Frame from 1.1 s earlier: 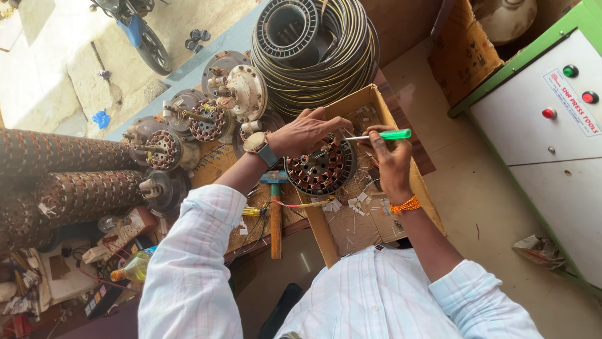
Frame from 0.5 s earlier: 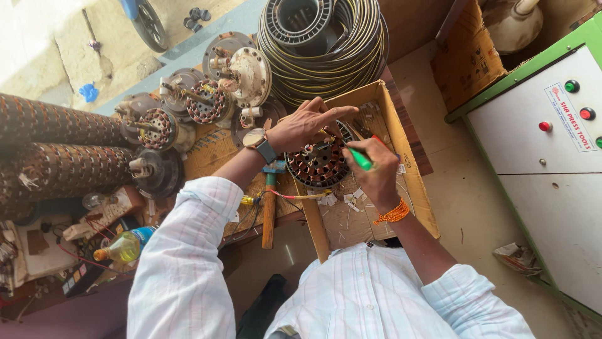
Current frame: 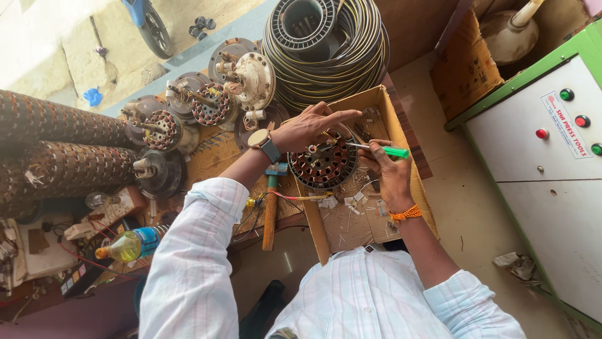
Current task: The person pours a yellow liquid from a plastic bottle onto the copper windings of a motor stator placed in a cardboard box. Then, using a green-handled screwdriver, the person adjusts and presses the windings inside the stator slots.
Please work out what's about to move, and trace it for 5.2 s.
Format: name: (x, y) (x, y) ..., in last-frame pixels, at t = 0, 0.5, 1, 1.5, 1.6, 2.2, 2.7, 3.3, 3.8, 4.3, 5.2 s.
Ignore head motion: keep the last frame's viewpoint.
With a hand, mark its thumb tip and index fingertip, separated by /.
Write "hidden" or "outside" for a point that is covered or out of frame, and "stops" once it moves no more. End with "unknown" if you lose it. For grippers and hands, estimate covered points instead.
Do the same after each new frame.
green-handled screwdriver: (382, 150) (368, 157) (431, 167) (468, 184) (467, 188) (457, 187) (461, 187) (474, 188) (471, 186) (480, 187) (484, 187)
left hand: (331, 146)/(359, 108) (333, 145)/(357, 115) (318, 161)/(326, 147) (322, 152)/(321, 138) (320, 158)/(321, 141) (317, 136)/(297, 97) (318, 137)/(316, 103) (322, 140)/(331, 103) (315, 145)/(333, 113) (317, 142)/(323, 108) (316, 139)/(323, 106)
right hand: (373, 146)/(371, 141) (354, 154)/(358, 148) (421, 159)/(421, 154) (458, 174)/(458, 170) (458, 177)/(458, 173) (448, 179)/(448, 175) (452, 178)/(451, 175) (465, 179)/(464, 176) (461, 176)/(461, 173) (471, 178)/(471, 175) (476, 177)/(476, 174)

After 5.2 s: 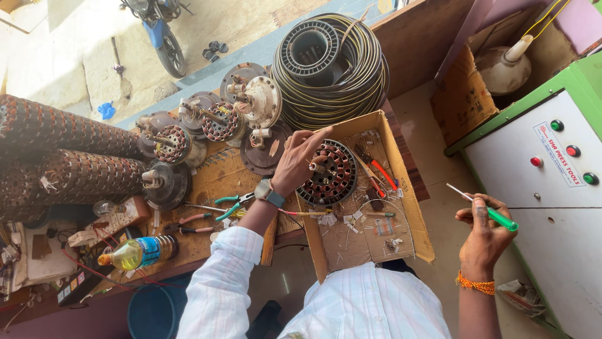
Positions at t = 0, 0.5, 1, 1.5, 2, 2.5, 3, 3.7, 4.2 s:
green-handled screwdriver: (486, 210) (488, 212) (494, 217) (488, 220) (488, 218) (491, 230) (505, 220) (452, 189) (498, 196)
motor stator with copper windings: (325, 171) (327, 171) (329, 171) (323, 171) (320, 167) (324, 167) (319, 154) (331, 179) (335, 173)
left hand: (323, 158)/(331, 127) (319, 158)/(336, 138) (335, 163)/(354, 123) (329, 161)/(346, 142) (332, 161)/(364, 131) (332, 159)/(369, 149) (316, 140)/(317, 111) (355, 189)/(343, 178) (352, 183)/(344, 162)
right hand: (478, 200)/(478, 197) (478, 201)/(478, 197) (487, 205)/(487, 203) (481, 209)/(481, 205) (480, 207)/(481, 204) (486, 218)/(485, 219) (502, 208)/(502, 206) (441, 185)/(436, 183) (489, 190)/(484, 190)

